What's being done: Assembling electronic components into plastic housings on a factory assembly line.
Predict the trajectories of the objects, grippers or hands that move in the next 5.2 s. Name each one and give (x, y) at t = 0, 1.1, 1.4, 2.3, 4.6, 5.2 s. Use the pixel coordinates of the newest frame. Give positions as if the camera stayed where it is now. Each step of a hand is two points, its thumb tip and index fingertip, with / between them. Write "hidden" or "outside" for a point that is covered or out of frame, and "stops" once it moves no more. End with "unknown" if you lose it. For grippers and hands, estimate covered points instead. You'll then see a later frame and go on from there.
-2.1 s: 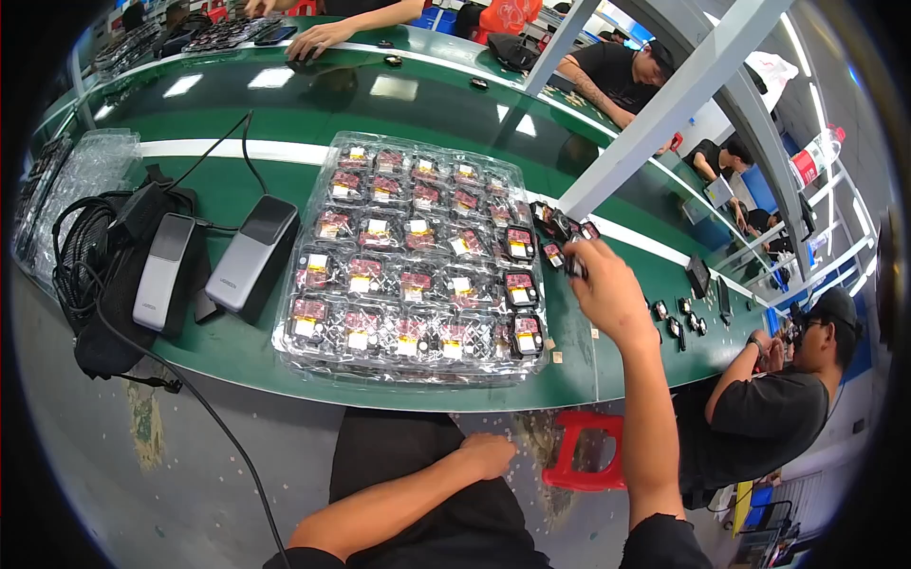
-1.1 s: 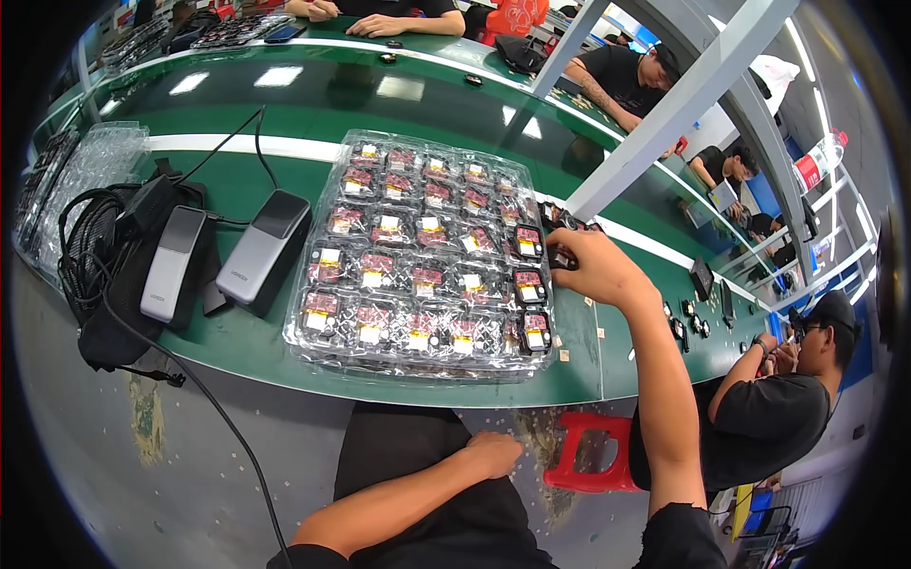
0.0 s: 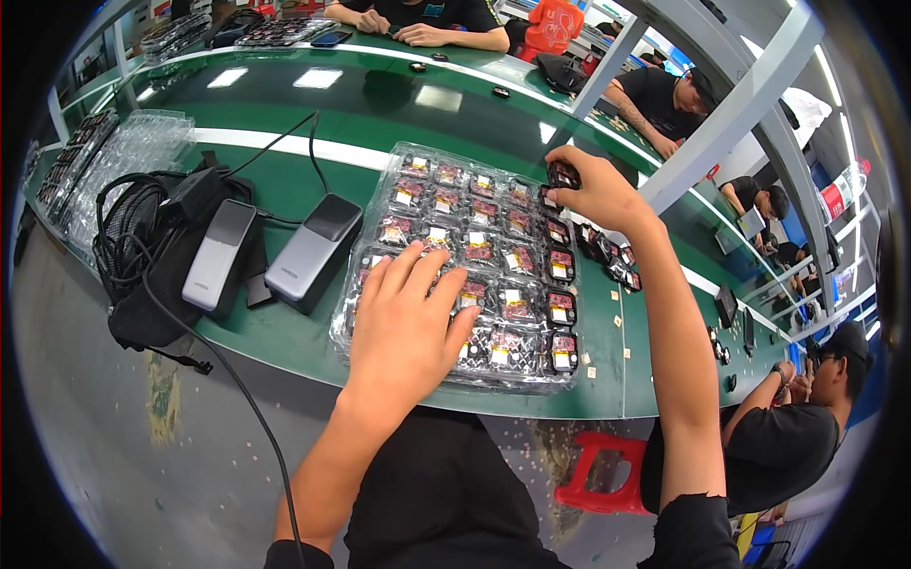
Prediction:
stack of black watch housings: hidden hidden hidden (600, 335) (591, 282) (587, 245)
right hand: (551, 199)/(550, 167) (580, 259)/(586, 223) (576, 298)/(580, 261) (605, 322)/(609, 327) (584, 296)/(581, 268) (585, 260)/(583, 234)

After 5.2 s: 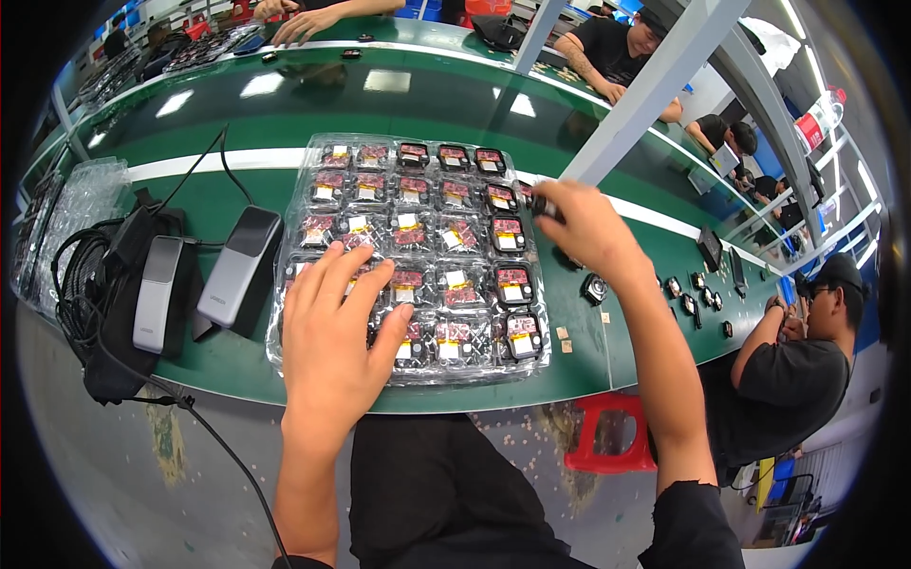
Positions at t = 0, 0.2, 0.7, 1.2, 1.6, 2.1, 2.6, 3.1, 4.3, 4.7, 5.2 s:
stack of black watch housings: (542, 206) (530, 190) (575, 233) (581, 251) (533, 162) (377, 137) (344, 134) (329, 193) (312, 290) hidden hidden
left hand: (393, 310)/(382, 269) (393, 311)/(383, 270) (394, 311)/(382, 270) (397, 310)/(383, 270) (398, 309)/(382, 270) (407, 310)/(390, 271) (410, 310)/(393, 269) (400, 314)/(400, 298) (509, 471)/(509, 463) stops
right hand: (543, 223)/(536, 195) (524, 199)/(517, 174) (587, 248)/(559, 222) (585, 272)/(567, 239) (525, 187)/(516, 142) (383, 158)/(371, 127) (342, 159)/(330, 122) (332, 232)/(315, 183) (311, 321)/(319, 280) (319, 346)/(312, 277) (312, 372)/(321, 285)

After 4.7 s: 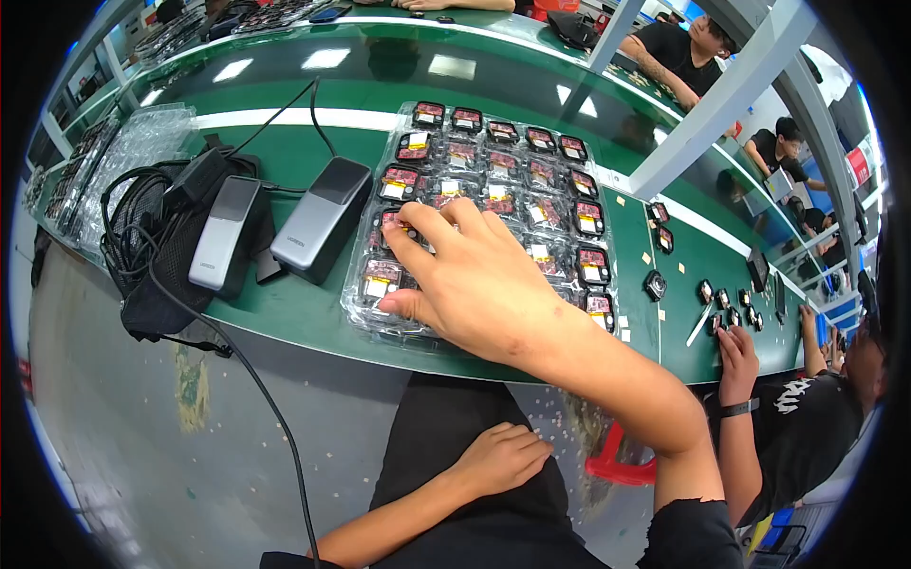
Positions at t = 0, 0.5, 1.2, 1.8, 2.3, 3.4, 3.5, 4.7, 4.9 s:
stack of black watch housings: (663, 239) (663, 239) (663, 239) (663, 239) (663, 239) (662, 238) (660, 239) (659, 214) (661, 219)
right hand: (395, 301)/(398, 231) (386, 324)/(408, 240) (372, 330)/(403, 245) (367, 285)/(405, 198) (388, 269)/(422, 183) (667, 238)/(663, 230) (667, 241)/(663, 232) (650, 218)/(656, 204) (653, 228)/(659, 212)

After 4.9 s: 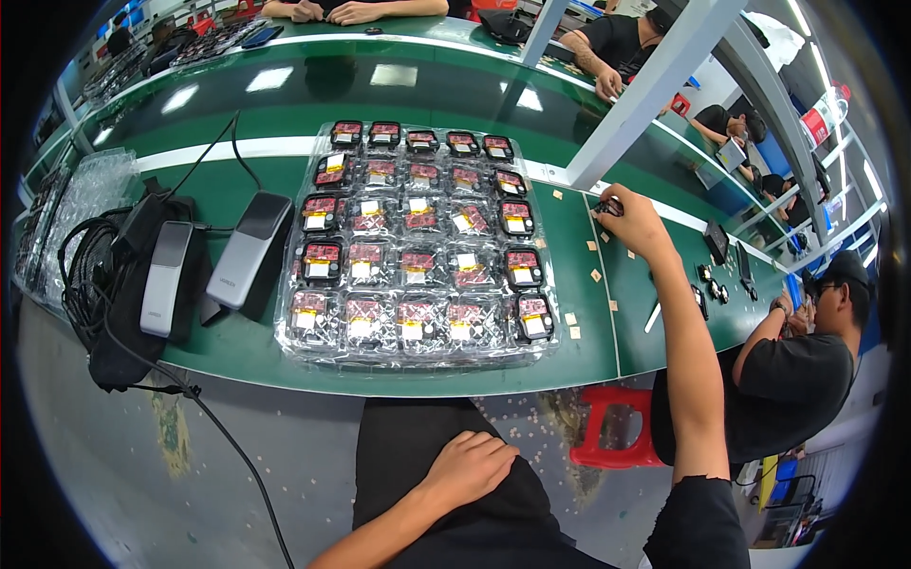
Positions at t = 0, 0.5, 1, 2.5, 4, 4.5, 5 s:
stack of black watch housings: (609, 208) (533, 311) (476, 321) hidden hidden hidden hidden
black watch housing with red circuit board: hidden hidden hidden hidden hidden (542, 411) (517, 396)
metal tweezers: (652, 317) (652, 317) (652, 317) (675, 285) (621, 412) (620, 399) (555, 391)
left hand: (510, 462)/(514, 453) (512, 463)/(515, 453) (512, 463)/(516, 453) (507, 462)/(510, 459) (567, 415)/(598, 378) (569, 471)/(522, 357) (546, 452)/(503, 345)
right hand: (602, 217)/(607, 200) (531, 333)/(515, 289) (475, 347)/(453, 298) (673, 305)/(677, 307) (581, 407)/(596, 367) (563, 395)/(596, 369) (527, 397)/(554, 386)

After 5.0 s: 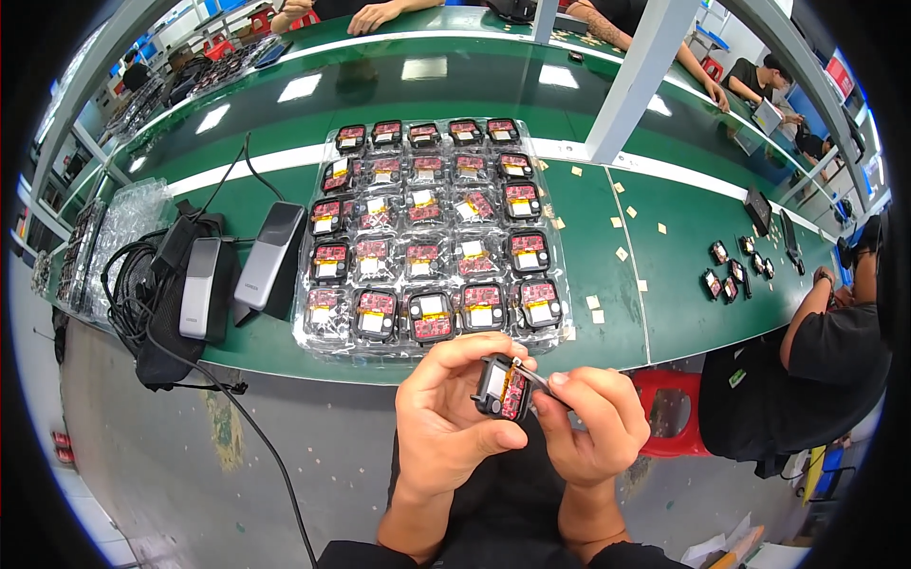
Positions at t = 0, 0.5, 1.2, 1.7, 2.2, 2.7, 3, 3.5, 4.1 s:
black watch housing with red circuit board: (503, 388) (532, 417) hidden hidden hidden hidden hidden hidden hidden
black watch housing with red circuit board: (710, 283) (710, 283) (710, 283) (710, 283) (709, 286) (636, 355) (567, 403) (543, 402) (547, 398)
metal tweezers: (542, 384) hidden hidden hidden (712, 301) (682, 361) (629, 437) (588, 395) (578, 385)
left hand: (523, 449)/(497, 335) (546, 468)/(524, 385) (526, 420)/(451, 319) (494, 419)/(444, 324) (457, 413)/(433, 347) (568, 453)/(556, 372) (581, 444)/(573, 353) (557, 451)/(545, 346) (562, 456)/(547, 352)
right hand: (529, 388)/(553, 377) (557, 417)/(553, 386) unknown

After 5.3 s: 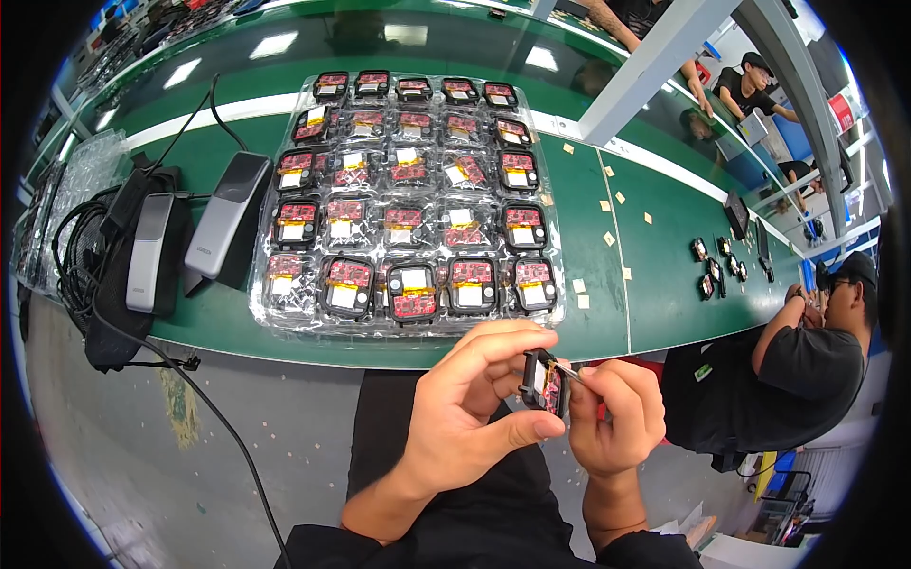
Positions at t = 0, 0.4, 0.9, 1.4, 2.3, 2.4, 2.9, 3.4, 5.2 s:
black watch housing with red circuit board: (545, 384) (540, 383) (492, 432) (278, 289) (288, 281) (290, 278) (301, 278) stops
black watch housing with red circuit board: hidden hidden hidden hidden hidden hidden hidden (713, 281) (458, 405)
metal tweezers: (571, 374) (565, 375) (621, 348) (629, 305) (603, 305) (603, 305) (603, 296) (597, 288) (517, 406)
left hand: (559, 429)/(550, 333) (556, 423)/(545, 331) (518, 479)/(488, 381) (325, 319)/(295, 299) (298, 328)/(301, 299) (295, 327)/(300, 298) (307, 324)/(293, 286) (304, 397)/(256, 353) (478, 436)/(446, 357)
right hand: (570, 374)/(587, 367) (564, 377)/(581, 370) (611, 354)/(624, 344) (627, 317)/(633, 310) (593, 307)/(616, 281) (575, 317)/(600, 286) (594, 329)/(616, 301) (617, 306)/(621, 295) (505, 423)/(510, 385)

